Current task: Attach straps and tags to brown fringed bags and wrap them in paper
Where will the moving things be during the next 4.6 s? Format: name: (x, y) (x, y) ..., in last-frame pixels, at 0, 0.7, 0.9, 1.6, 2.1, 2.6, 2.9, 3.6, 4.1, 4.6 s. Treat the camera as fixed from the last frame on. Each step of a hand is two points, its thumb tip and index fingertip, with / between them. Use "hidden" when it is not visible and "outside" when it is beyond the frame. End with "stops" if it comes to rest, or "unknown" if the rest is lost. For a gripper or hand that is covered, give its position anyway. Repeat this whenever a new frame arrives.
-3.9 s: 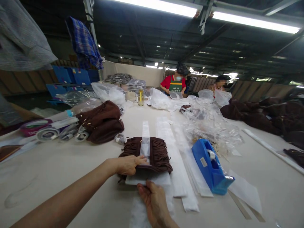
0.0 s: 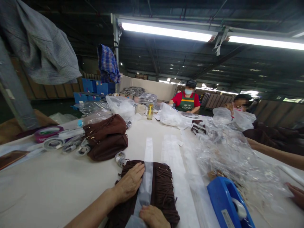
brown fringed bag: (145, 193) (143, 195) (143, 196) (141, 198) stops
white wrapping paper strip: (145, 189) (144, 195) (144, 196) (144, 197) (144, 196) (144, 195) (144, 195) (143, 197) (144, 195) (143, 194)
left hand: (138, 179)/(146, 170) (145, 171)/(148, 164) (146, 178)/(150, 172) outside/(149, 223) outside outside outside outside outside outside

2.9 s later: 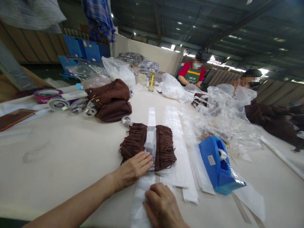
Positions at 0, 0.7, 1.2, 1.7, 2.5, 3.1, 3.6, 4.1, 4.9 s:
left hand: (147, 169)/(153, 164) (148, 170)/(153, 163) (145, 171)/(153, 164) (140, 178)/(154, 164) (146, 172)/(153, 164) (147, 167)/(154, 161) (146, 168)/(154, 161) (147, 166)/(150, 166) (149, 162)/(154, 156)
right hand: (149, 201)/(146, 200) (150, 196)/(144, 201) (153, 192)/(148, 195) (156, 185)/(151, 187) (147, 197)/(142, 198) (150, 202)/(143, 206) (157, 189)/(151, 198) (153, 147)/(154, 153) (152, 149)/(153, 152)

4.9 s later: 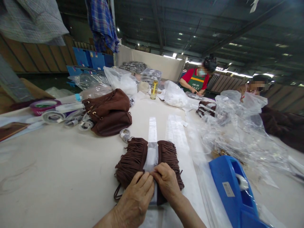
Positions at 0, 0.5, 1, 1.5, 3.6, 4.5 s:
right hand: (153, 172)/(154, 178) (152, 169)/(152, 174) (152, 168)/(150, 171) (152, 167)/(152, 171) unknown

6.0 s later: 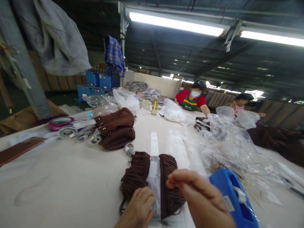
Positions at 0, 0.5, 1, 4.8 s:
brown fringed bag: (152, 182) (160, 188) (159, 188) hidden
white wrapping paper strip: (154, 181) (154, 187) (154, 187) hidden
left hand: (150, 205)/(156, 203) (126, 197)/(129, 188) (137, 173)/(132, 173) unknown

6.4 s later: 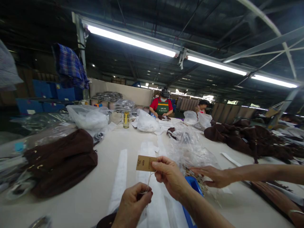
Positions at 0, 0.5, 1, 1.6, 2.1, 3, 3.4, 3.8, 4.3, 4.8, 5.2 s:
cardboard hang tag with string: (146, 163) (156, 170) (158, 213) (133, 197) (136, 204) outside outside (112, 213) (76, 203) (47, 215) (37, 223)
left hand: (152, 191)/(151, 195) (142, 193)/(144, 202) (133, 188)/(128, 201) (130, 180)/(127, 194) (130, 174)/(127, 192) (131, 173)/(130, 183) (124, 173)/(119, 186) (123, 187)/(115, 200) (78, 193)/(61, 211) (47, 206)/(43, 221) (38, 210)/outside
right hand: (153, 163)/(156, 165) (160, 174)/(159, 169) (150, 216)/(148, 198) (161, 202)/(150, 183) (155, 210)/(149, 190) outside/(130, 222) outside/(128, 220) (112, 214)/(117, 191) (70, 211)/(69, 215) (49, 215)/(48, 221) (38, 221)/outside

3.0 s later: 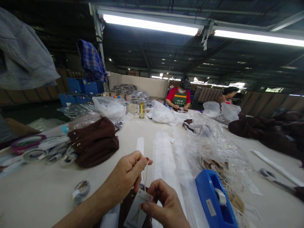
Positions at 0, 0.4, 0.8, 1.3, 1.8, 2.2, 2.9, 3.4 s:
brown fringed bag: (123, 212) (123, 212) (123, 212) (123, 212) (123, 212) (123, 212) (123, 212) (68, 212)
cardboard hang tag with string: (139, 208) (145, 212) (135, 188) (106, 175) (87, 180) (81, 184) (87, 194) (82, 203)
left hand: (151, 157)/(149, 166) (144, 156)/(140, 167) (144, 169)/(137, 179) (107, 167)/(96, 179) (86, 174)/(85, 184) (81, 175)/(78, 190) (77, 211)/(85, 202) (79, 202)/(81, 203)
right hand: (143, 208)/(151, 199) (150, 213)/(147, 197) (135, 189)/(138, 171) (102, 180)/(102, 183) (88, 180)/(88, 185) (82, 183)/(83, 190) (87, 189)/(89, 196) (88, 199)/(86, 207)

